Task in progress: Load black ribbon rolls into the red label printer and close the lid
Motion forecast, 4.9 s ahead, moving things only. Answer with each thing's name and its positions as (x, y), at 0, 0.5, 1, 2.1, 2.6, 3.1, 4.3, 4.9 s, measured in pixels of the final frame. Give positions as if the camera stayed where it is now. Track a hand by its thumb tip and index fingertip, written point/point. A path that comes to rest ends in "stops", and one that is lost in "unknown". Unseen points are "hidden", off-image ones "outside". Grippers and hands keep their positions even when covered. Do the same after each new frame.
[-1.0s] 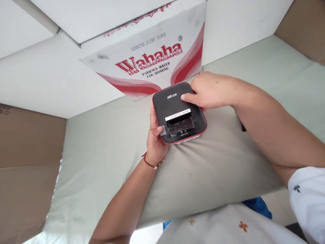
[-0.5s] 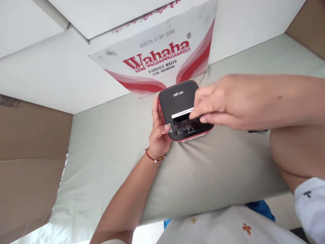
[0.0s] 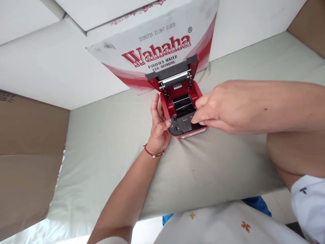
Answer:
red and black label printer: (182, 110) (186, 110) (186, 110) (187, 106) (187, 108) (187, 109) (187, 106) (186, 105)
black ribbon roll: (183, 105) (182, 104) (182, 103) (222, 118) stops
black ribbon roll: (257, 125) (257, 125) (257, 125) hidden (182, 102) (180, 105) (182, 102) hidden
left hand: (171, 123)/(158, 94) (171, 123)/(162, 95) (171, 123)/(163, 95) (170, 122)/(162, 95) (171, 122)/(163, 95) (171, 123)/(163, 95) (193, 132)/(202, 128) (176, 135)/(171, 112)
right hand: (203, 122)/(205, 127) (187, 101)/(183, 103) (191, 104)/(187, 102) unknown

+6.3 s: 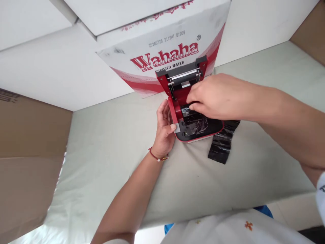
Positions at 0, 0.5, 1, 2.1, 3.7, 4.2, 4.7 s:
black ribbon roll: (230, 125) (230, 125) (230, 125) (204, 103) hidden hidden (191, 118)
black ribbon roll: (191, 110) (190, 108) (256, 116) (259, 134) stops
left hand: (177, 128)/(167, 99) (176, 128)/(168, 100) (175, 125)/(168, 100) (174, 128)/(162, 103) (180, 137)/(172, 114) (176, 128)/(172, 112) (177, 128)/(158, 97)
right hand: (185, 104)/(196, 109) (190, 112)/(198, 106) (240, 115)/(234, 113) (208, 102)/(196, 100) (228, 103)/(220, 115) unknown

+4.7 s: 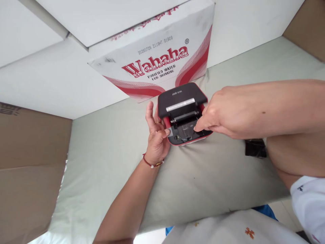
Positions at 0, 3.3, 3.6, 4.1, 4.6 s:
black ribbon roll: (255, 144) (187, 109) (185, 112) (185, 112) hidden
left hand: (170, 132)/(150, 102) (170, 131)/(163, 106) (178, 146)/(168, 119) (188, 145)/(198, 140) (188, 143)/(198, 139)
right hand: (187, 123)/(186, 120) (195, 108)/(186, 109) (187, 104)/(181, 105) (185, 69)/(182, 67) (206, 105)/(211, 116)

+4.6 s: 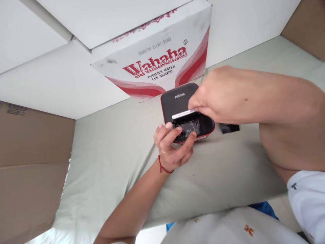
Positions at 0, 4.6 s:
black ribbon roll: (230, 127) (184, 114)
left hand: (187, 141)/(197, 137) (167, 129)/(165, 106)
right hand: (205, 103)/(210, 114) (183, 107)/(179, 111)

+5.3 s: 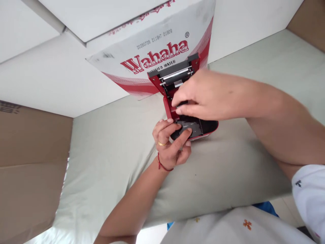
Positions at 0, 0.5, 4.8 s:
black ribbon roll: (235, 87) (235, 87) (184, 108)
left hand: (187, 142)/(194, 133) (186, 141)/(193, 134) (186, 148)/(185, 129)

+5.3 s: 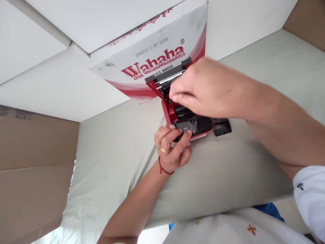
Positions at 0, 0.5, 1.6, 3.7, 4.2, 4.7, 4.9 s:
black ribbon roll: (221, 124) (221, 124) (221, 124) (221, 124) (212, 100) (189, 106) (185, 109)
left hand: (184, 140)/(193, 133) (185, 141)/(197, 136) (171, 128)/(147, 102) (169, 127)/(165, 109) (169, 127)/(164, 110) (177, 146)/(164, 126) (192, 150)/(196, 138)
right hand: (179, 94)/(179, 101) (199, 96)/(200, 105) (216, 132)/(217, 136) (215, 100)/(217, 102) (218, 100)/(215, 101) (201, 108)/(193, 111) (188, 105)/(184, 110)

